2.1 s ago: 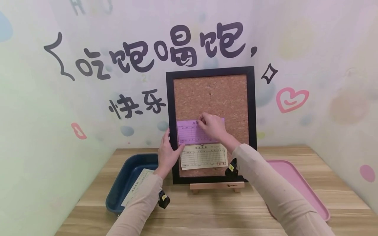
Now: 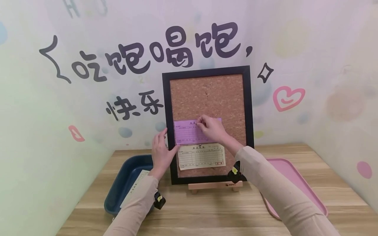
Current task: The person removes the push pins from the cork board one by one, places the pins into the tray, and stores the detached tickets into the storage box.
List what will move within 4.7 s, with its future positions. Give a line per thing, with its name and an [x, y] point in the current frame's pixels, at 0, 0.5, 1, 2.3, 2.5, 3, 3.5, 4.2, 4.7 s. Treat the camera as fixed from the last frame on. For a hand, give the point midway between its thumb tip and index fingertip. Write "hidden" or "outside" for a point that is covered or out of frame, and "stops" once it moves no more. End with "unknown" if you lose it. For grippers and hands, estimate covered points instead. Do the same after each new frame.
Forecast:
purple paper ticket: [198, 132] [198, 132] [198, 132] [198, 132] [198, 132] [198, 132] [198, 132] [191, 129] [179, 130]
left hand: [173, 136] [174, 134] [177, 125] [181, 128] [180, 127] [178, 126] [177, 129] [167, 130] [155, 134]
right hand: [197, 124] [198, 125] [198, 126] [198, 126] [198, 126] [198, 128] [202, 131] [211, 138] [220, 149]

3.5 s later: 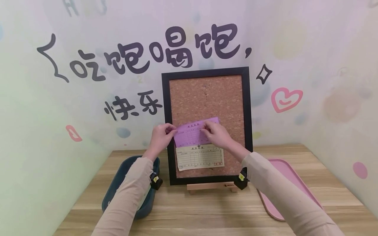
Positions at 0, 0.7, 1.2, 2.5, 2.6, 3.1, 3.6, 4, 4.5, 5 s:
purple paper ticket: [197, 132] [190, 130] [178, 130] [140, 161] [138, 163] [135, 175] [135, 181] [136, 183] [139, 186] [140, 188]
left hand: [176, 129] [166, 130] [154, 134] [118, 167] [117, 170] [115, 180] [117, 185] [118, 188] [124, 190] [124, 192]
right hand: [201, 131] [210, 138] [219, 150] [247, 176] [250, 177] [260, 184] [267, 192] stops

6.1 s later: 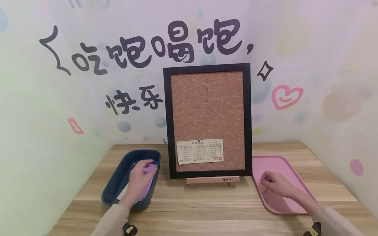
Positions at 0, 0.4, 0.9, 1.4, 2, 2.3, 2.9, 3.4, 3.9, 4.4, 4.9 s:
left hand: [154, 164] [170, 154] [174, 154] stops
right hand: [259, 182] [246, 172] [222, 164] [207, 154] [200, 144] stops

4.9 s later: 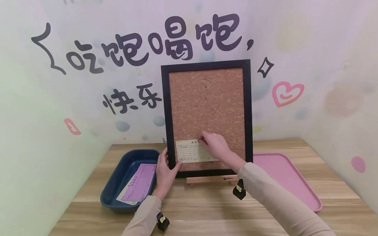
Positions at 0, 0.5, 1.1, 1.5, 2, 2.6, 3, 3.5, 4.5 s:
left hand: [174, 154] [174, 154] [175, 154] [175, 154] [174, 154] [174, 154] [174, 155] [171, 150] [183, 150]
right hand: [199, 141] [199, 141] [198, 140] [199, 139] [199, 139] [199, 141] [200, 143] [204, 147] [207, 149]

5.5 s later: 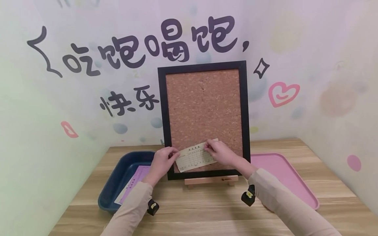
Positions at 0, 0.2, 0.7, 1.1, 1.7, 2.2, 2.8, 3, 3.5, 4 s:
cream paper ticket: [197, 155] [198, 155] [191, 156] [171, 157] [147, 162] [130, 169] [133, 172] [137, 174] [138, 179] [139, 183]
left hand: [179, 153] [179, 153] [170, 154] [150, 159] [124, 168] [108, 177] [115, 183] [120, 185] [123, 186] [125, 190]
right hand: [204, 150] [205, 150] [216, 150] [232, 152] [254, 159] [265, 172] [270, 186] stops

